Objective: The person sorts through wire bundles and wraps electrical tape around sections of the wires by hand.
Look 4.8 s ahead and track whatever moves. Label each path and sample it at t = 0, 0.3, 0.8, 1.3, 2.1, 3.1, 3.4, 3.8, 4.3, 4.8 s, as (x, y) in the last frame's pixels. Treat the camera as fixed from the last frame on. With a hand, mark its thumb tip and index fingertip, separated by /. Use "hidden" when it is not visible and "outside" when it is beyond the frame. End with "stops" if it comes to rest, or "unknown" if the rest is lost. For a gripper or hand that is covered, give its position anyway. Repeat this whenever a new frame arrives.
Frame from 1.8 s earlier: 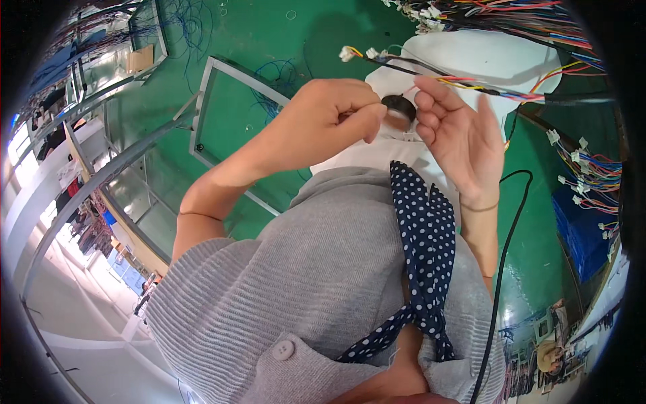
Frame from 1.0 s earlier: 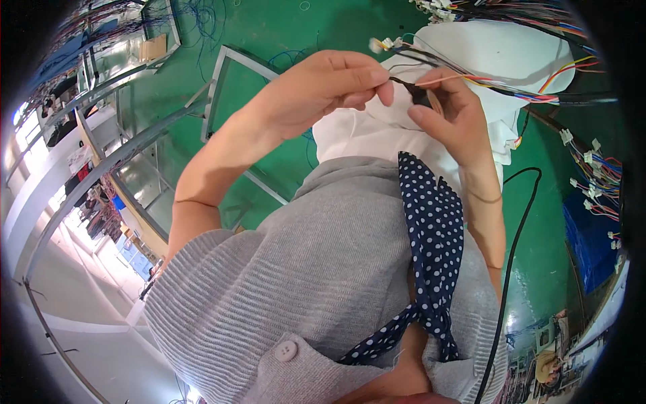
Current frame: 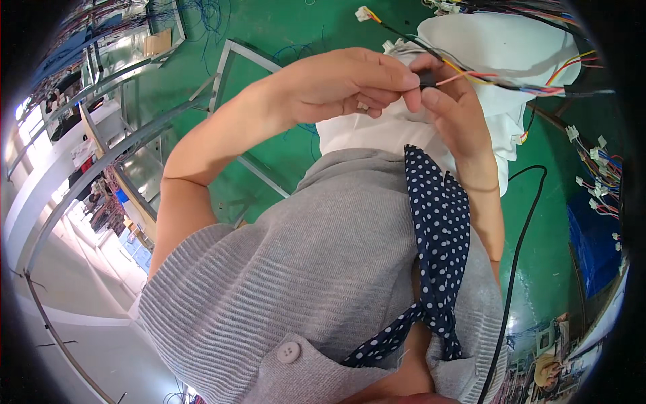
black electrical tape roll: (426, 81) (412, 62) (427, 110) (499, 187) hidden hidden (555, 105) (425, 127) (448, 85) (451, 79)
multicolored wire harness with black sleeve: (490, 79) (488, 65) (487, 87) (508, 108) (517, 94) (566, 113) (540, 111) (509, 72) (490, 65) (491, 64)
left hand: (405, 79)/(412, 106) (396, 83)/(395, 84) (398, 109)/(403, 104) (453, 153)/(468, 146) (400, 61)/(402, 52) (474, 95)/(480, 76) (427, 105)/(427, 100) (391, 92)/(384, 90) (395, 93)/(389, 79) (392, 83)/(389, 75)
right hand: (428, 91)/(411, 60) (463, 95)/(429, 76) (422, 113)/(416, 101) (508, 148)/(504, 177) (456, 61)/(449, 72) unknown

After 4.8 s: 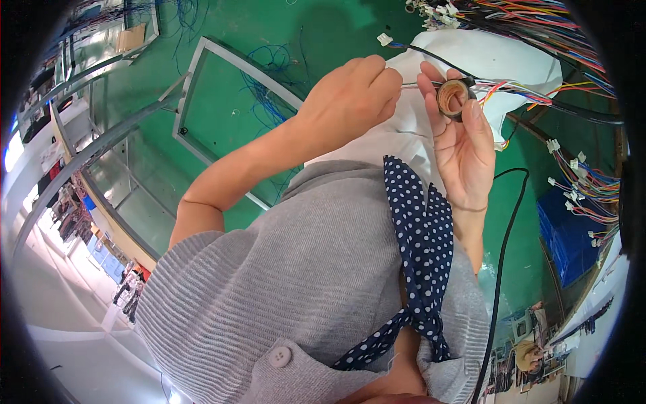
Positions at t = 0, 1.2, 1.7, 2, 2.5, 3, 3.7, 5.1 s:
black electrical tape roll: (454, 98) (400, 105) (409, 104) (389, 80) (399, 106) (411, 69) (418, 113) (440, 90)
left hand: (392, 96)/(391, 88) (387, 115)/(377, 119) (379, 92)/(373, 103) (369, 99)/(382, 123) (382, 90)/(380, 93) (369, 85)/(380, 114) (388, 103)/(382, 121) (399, 106)/(390, 112)
right hand: (475, 99)/(448, 74) (395, 132)/(397, 96) (409, 134)/(406, 67) (395, 121)/(401, 44) (376, 128)/(384, 87) (434, 98)/(397, 83) (430, 118)/(409, 102) (466, 117)/(420, 99)

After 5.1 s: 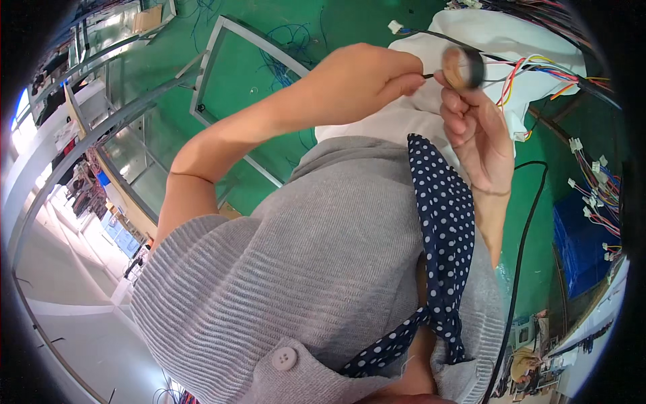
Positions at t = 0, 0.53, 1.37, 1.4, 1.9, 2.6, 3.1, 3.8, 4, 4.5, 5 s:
black electrical tape roll: (462, 68) (446, 45) (447, 62) (448, 64) (439, 74) (502, 192) (542, 160) (557, 96) (539, 87) (492, 71) (450, 62)
multicolored wire harness with black sleeve: (517, 66) (513, 57) (514, 46) (513, 45) (511, 69) (539, 112) (505, 40) (504, 30) (521, 37) (526, 47) (510, 48)
left hand: (419, 82)/(409, 88) (438, 68)/(440, 94) (443, 81)/(439, 108) (441, 81)/(436, 105) (452, 115)/(437, 116) (443, 102)/(427, 100) (420, 46)/(421, 22) (428, 80)/(426, 71) (444, 78)/(439, 59) (410, 75)/(403, 72) (398, 68)/(403, 59)
right hand: (489, 98)/(441, 76) (461, 82)/(443, 51) (462, 53)/(445, 27) (462, 64)/(444, 35) (450, 73)/(439, 55) (539, 168)/(527, 201) (565, 149)/(553, 158) (525, 61)/(521, 60) (454, 26)/(463, 43) (461, 49)/(472, 48) (429, 54)/(438, 49)

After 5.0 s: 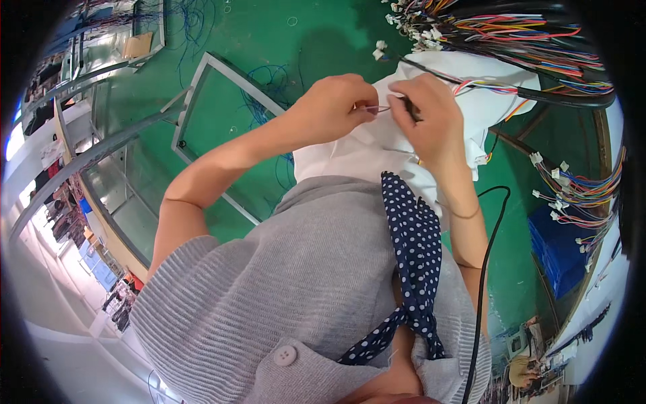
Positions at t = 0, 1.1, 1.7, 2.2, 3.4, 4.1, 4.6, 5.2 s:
black electrical tape roll: (411, 107) (388, 129) (384, 120) (378, 126) (386, 86) (399, 109) (389, 110) (402, 82)
left hand: (368, 114)/(372, 105) (380, 125)/(382, 113) (367, 118)/(364, 111) (367, 119)/(367, 132) (370, 117)/(369, 136) (381, 94)/(380, 125) (390, 137)/(392, 148) (383, 110)/(378, 120)
right hand: (394, 101)/(401, 96) (386, 141)/(382, 117) (386, 139)/(387, 101) (382, 142)/(379, 126) (471, 107)/(406, 124) (407, 114)/(390, 96) (411, 104)/(387, 96) (458, 112)/(409, 106)

